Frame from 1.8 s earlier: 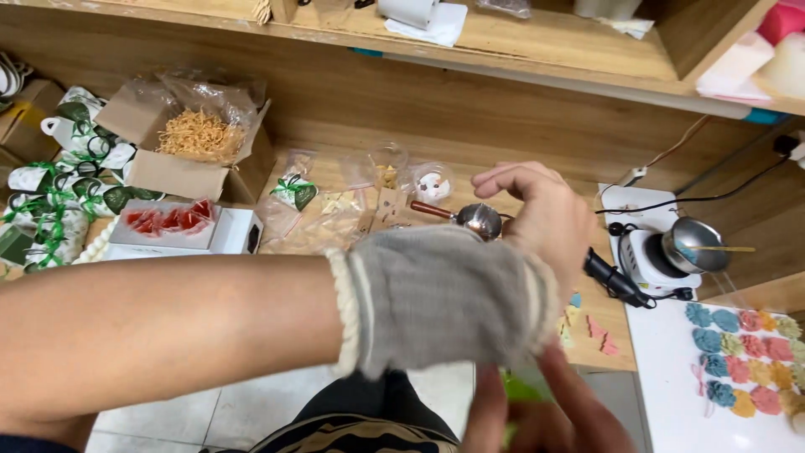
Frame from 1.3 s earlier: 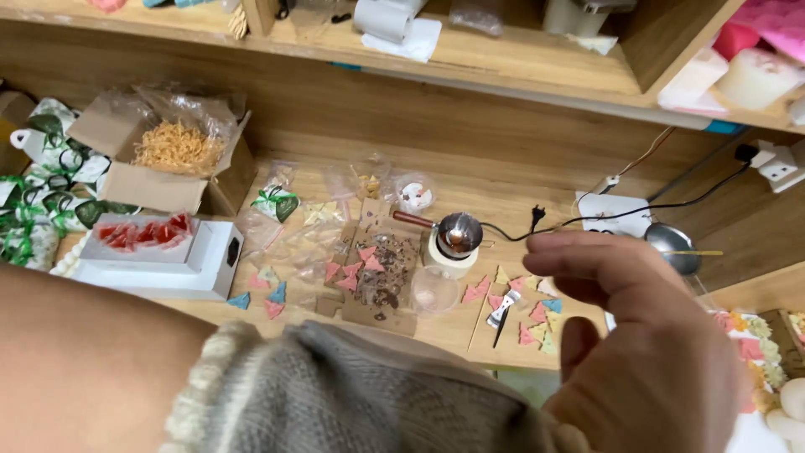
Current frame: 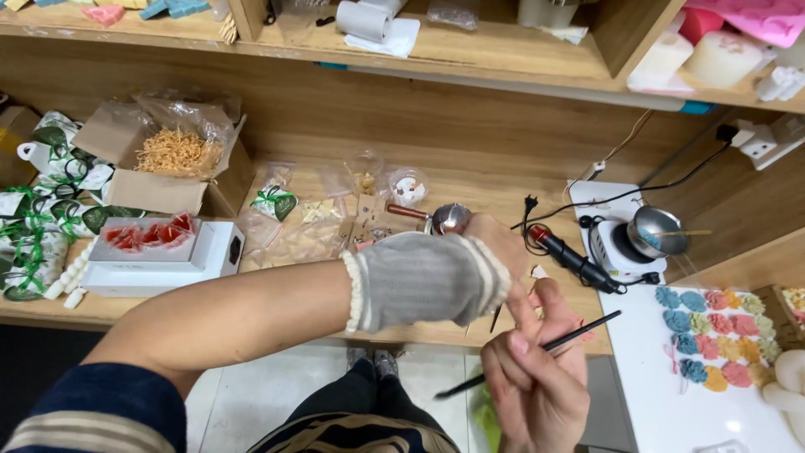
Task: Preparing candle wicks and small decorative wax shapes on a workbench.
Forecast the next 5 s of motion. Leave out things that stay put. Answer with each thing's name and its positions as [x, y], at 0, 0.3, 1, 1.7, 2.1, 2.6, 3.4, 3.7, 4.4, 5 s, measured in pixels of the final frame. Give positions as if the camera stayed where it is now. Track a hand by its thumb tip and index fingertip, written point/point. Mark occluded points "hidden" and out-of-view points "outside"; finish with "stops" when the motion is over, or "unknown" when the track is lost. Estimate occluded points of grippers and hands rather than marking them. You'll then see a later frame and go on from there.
thin black paintbrush: [528, 355] [594, 386] [508, 313] [484, 363] [493, 362] [501, 361] [454, 272] stops
left hand: [480, 284]/[478, 282] [389, 271]/[373, 269] [324, 326]/[324, 299] [300, 342]/[296, 331] [295, 347]/[292, 336] [304, 349]/[302, 337] [337, 283]/[346, 271] [367, 235]/[414, 233] [334, 237]/[384, 238] [344, 285]/[352, 277]
right hand: [522, 341]/[540, 285] [592, 346]/[592, 352] [491, 312]/[497, 312] [484, 329]/[471, 345] [479, 341]/[482, 344] [491, 335]/[486, 340] [494, 257]/[523, 240] [411, 276]/[415, 240] [332, 293]/[341, 259] [411, 281]/[413, 275]

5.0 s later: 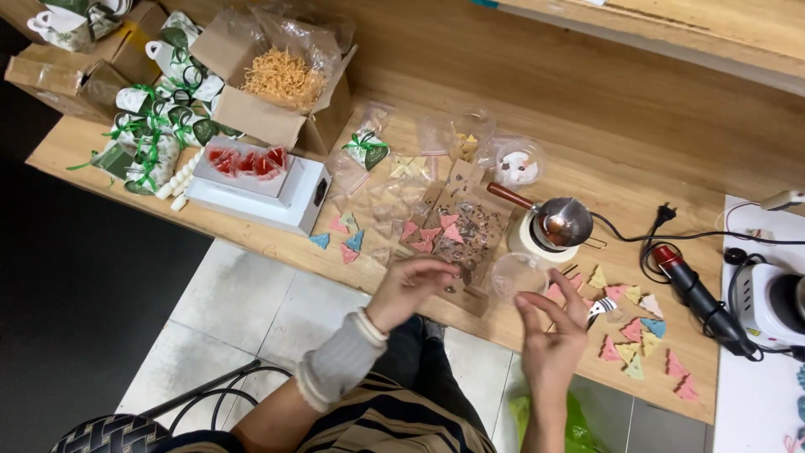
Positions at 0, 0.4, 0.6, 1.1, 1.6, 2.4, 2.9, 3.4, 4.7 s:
left hand: [447, 280]/[456, 273] [475, 302]/[479, 292] [478, 301]/[481, 292] [481, 301]/[481, 292] [415, 267]/[479, 285] [356, 270]/[403, 303] [487, 253]/[486, 244] stops
right hand: [524, 300]/[529, 293] [483, 308]/[483, 296] [484, 308]/[483, 296] [485, 311]/[485, 292] [493, 319]/[496, 294] [413, 328]/[415, 289] [559, 319]/[565, 307] [570, 331]/[573, 321] [621, 320]/[622, 313]

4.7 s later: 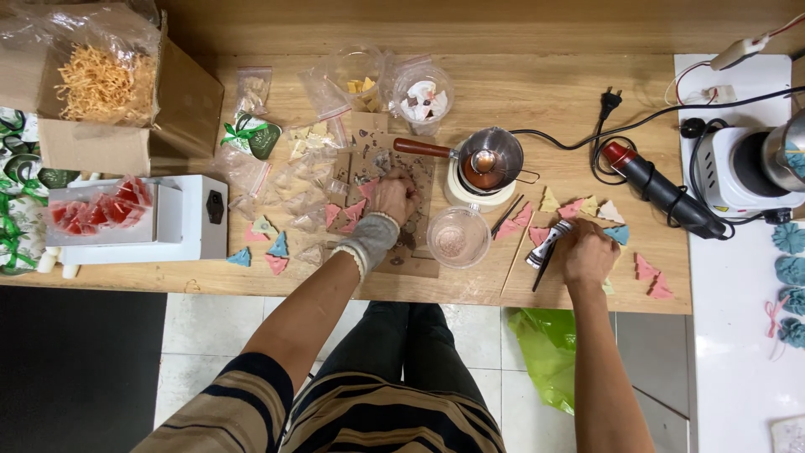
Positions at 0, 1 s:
left hand: [415, 198]/[410, 192] [399, 188]/[386, 194]
right hand: [572, 231]/[573, 223] [536, 249]/[548, 245]

